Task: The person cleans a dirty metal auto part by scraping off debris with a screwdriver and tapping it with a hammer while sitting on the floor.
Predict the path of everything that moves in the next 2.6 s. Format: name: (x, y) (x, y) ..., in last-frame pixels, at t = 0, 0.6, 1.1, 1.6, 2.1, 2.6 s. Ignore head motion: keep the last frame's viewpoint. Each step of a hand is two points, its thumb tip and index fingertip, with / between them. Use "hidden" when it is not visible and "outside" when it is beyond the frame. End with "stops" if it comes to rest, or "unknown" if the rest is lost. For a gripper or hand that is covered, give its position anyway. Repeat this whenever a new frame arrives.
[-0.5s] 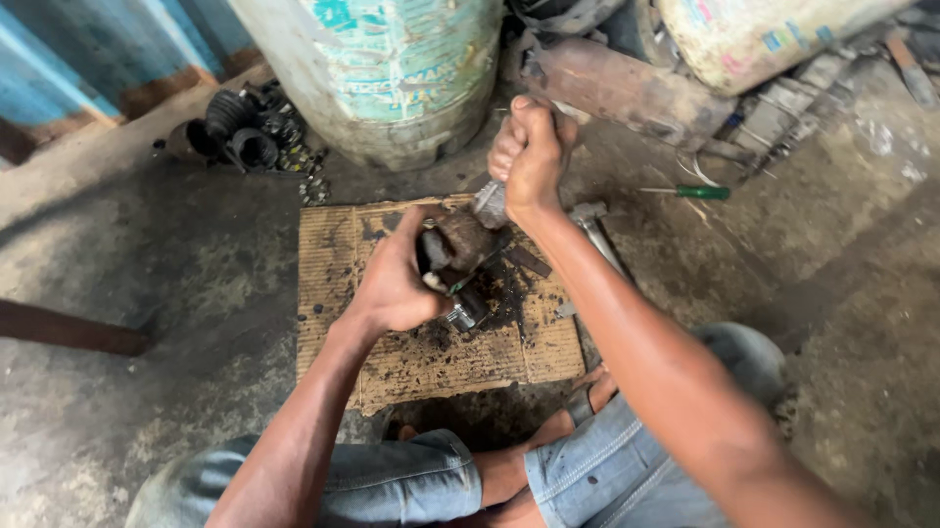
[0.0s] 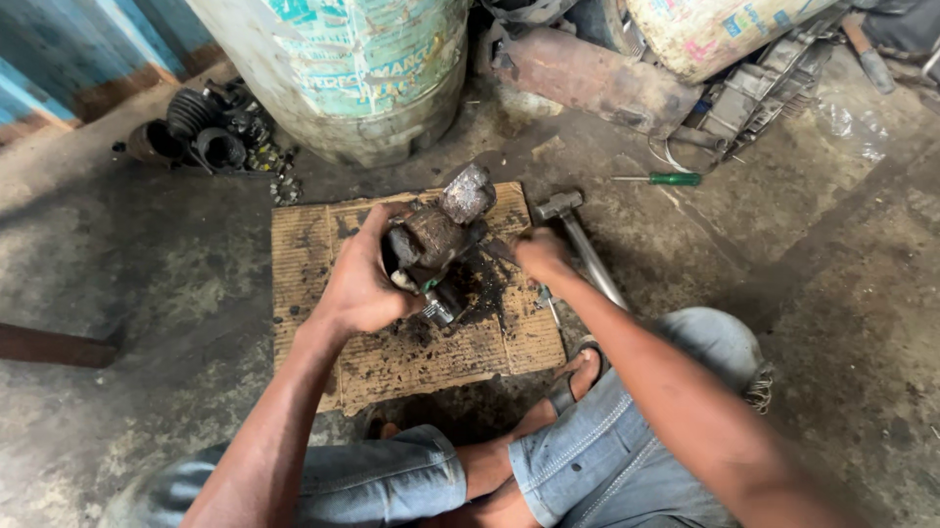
green-handled screwdriver: (549, 304) (557, 326) stops
flat metal scraper blade: (554, 296) (554, 296) (557, 298) (531, 211) (464, 173) (472, 180)
right hand: (517, 243)/(516, 250) (547, 264)/(552, 254) (566, 288)/(572, 282) (558, 229)/(540, 211) (501, 176)/(497, 176) (488, 189)/(486, 182)

